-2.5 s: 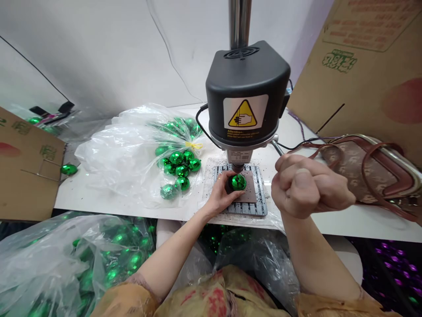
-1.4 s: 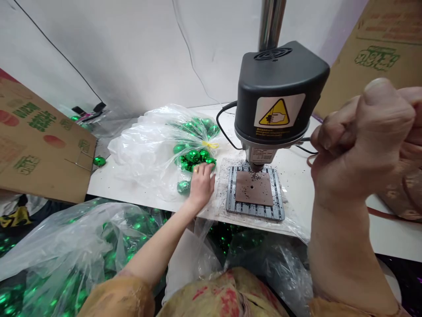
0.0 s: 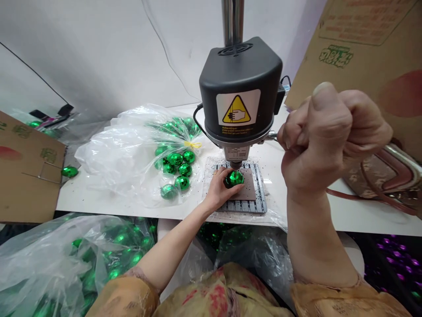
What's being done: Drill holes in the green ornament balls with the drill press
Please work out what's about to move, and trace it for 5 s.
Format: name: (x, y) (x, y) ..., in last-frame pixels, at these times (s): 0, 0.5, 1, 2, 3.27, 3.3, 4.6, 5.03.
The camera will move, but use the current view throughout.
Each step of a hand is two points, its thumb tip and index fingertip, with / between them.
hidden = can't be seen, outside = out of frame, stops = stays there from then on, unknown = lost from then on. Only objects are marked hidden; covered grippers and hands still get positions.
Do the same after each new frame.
shiny green ornament ball: (185, 170) (185, 170) (185, 170) (185, 170) (229, 172) (230, 172) (237, 180) (237, 179)
left hand: (243, 184)/(237, 172) (244, 187)/(237, 172) (244, 187)/(237, 172) (230, 254)/(228, 232) (231, 175)/(226, 166) (232, 175)/(227, 167) (242, 188)/(234, 173) (243, 189)/(233, 175)
right hand: (312, 93)/(314, 144) (301, 141)/(306, 174) (284, 161)/(312, 182) (320, 80)/(308, 138) (313, 96)/(313, 145) (313, 96)/(313, 145) (302, 146)/(307, 174) (289, 163)/(310, 185)

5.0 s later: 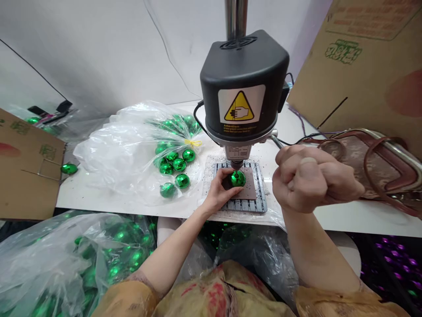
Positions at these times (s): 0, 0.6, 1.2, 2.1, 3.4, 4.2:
shiny green ornament ball: (182, 181) (182, 181) (182, 181) (228, 173) (236, 179) (237, 179)
left hand: (243, 188)/(233, 174) (243, 187)/(233, 173) (211, 223)/(211, 212) (229, 176)/(223, 166) (241, 188)/(234, 173) (241, 188)/(233, 172)

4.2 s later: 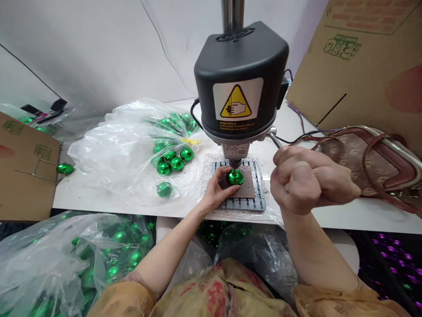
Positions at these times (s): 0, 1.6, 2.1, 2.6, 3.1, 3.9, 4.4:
drill press feed lever: (276, 143) (274, 134) (278, 134) (278, 132) (278, 134) (276, 141) (277, 135)
shiny green ornament ball: (177, 164) (198, 167) (226, 172) (234, 175) stops
left hand: (240, 186)/(232, 171) (202, 168)/(196, 159) (226, 174)/(223, 163) (237, 182)/(231, 166) (240, 187)/(231, 171) stops
right hand: (286, 165)/(308, 187) (331, 85)/(314, 144) (321, 94)/(324, 150) (323, 97)/(324, 151) (313, 125)/(320, 165) (288, 164)/(310, 188) (308, 108)/(321, 158)

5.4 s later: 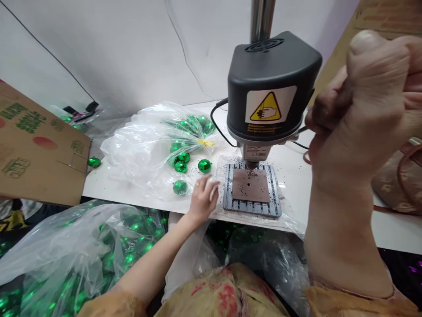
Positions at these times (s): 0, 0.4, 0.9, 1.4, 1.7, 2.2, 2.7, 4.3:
drill press feed lever: (305, 129) (304, 129) (309, 129) (308, 129) (308, 129) (304, 135) (301, 140) (302, 135)
shiny green ornament ball: (204, 166) (219, 168) (245, 179) (246, 179) (251, 179) (251, 179) (251, 179) hidden
left hand: (215, 190)/(218, 183) (223, 175)/(223, 159) (249, 188)/(244, 171) (252, 186)/(249, 172) (260, 188)/(253, 170) (255, 187)/(248, 171) (255, 187)/(248, 172) (184, 170)/(185, 163)
right hand: (366, 36)/(351, 102) (365, 37)/(351, 104) (363, 35)/(351, 105) (359, 40)/(351, 103) (359, 37)/(350, 105) (352, 104)/(352, 158) (325, 151)/(342, 182) (360, 61)/(337, 120)

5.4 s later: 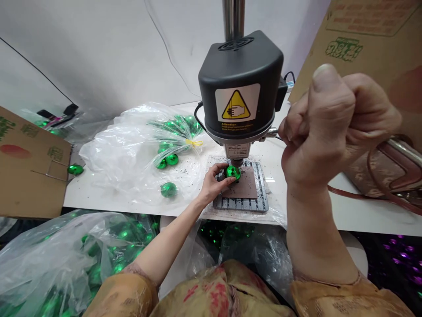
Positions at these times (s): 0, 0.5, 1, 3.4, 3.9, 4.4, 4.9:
shiny green ornament ball: (172, 159) (172, 159) (172, 159) (195, 165) (220, 171) (234, 176) (238, 178)
left hand: (235, 177)/(229, 166) (245, 186)/(236, 171) (245, 187)/(235, 172) (191, 156)/(196, 156) (222, 169)/(215, 164) (239, 182)/(232, 167) (243, 185)/(234, 171)

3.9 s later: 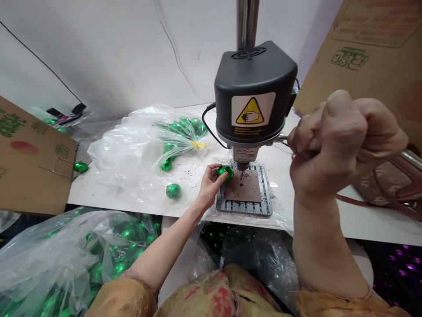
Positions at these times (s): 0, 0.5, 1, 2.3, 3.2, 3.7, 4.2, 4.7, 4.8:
drill press feed lever: (286, 139) (287, 138) (287, 138) (285, 149) (283, 137) (285, 137) (285, 138) stops
shiny green ornament ball: (226, 173) (241, 178) (244, 180) (244, 181) hidden hidden hidden hidden hidden
shiny green ornament ball: (166, 164) (166, 164) (166, 164) (166, 164) (166, 164) (163, 164) (216, 173) (236, 178) (240, 179)
left hand: (227, 172)/(220, 166) (243, 184)/(236, 169) (248, 188)/(239, 173) (248, 188)/(238, 174) (187, 176)/(193, 172) (173, 169)/(173, 166) (212, 164)/(218, 162) (239, 180)/(234, 170) (244, 184)/(237, 171)
right hand: (331, 97)/(322, 148) (327, 101)/(327, 151) (324, 112)/(334, 157) (289, 173)/(309, 195) (330, 73)/(322, 123) (335, 78)/(321, 133) (333, 81)/(322, 135) (331, 83)/(325, 137) (332, 83)/(325, 137)

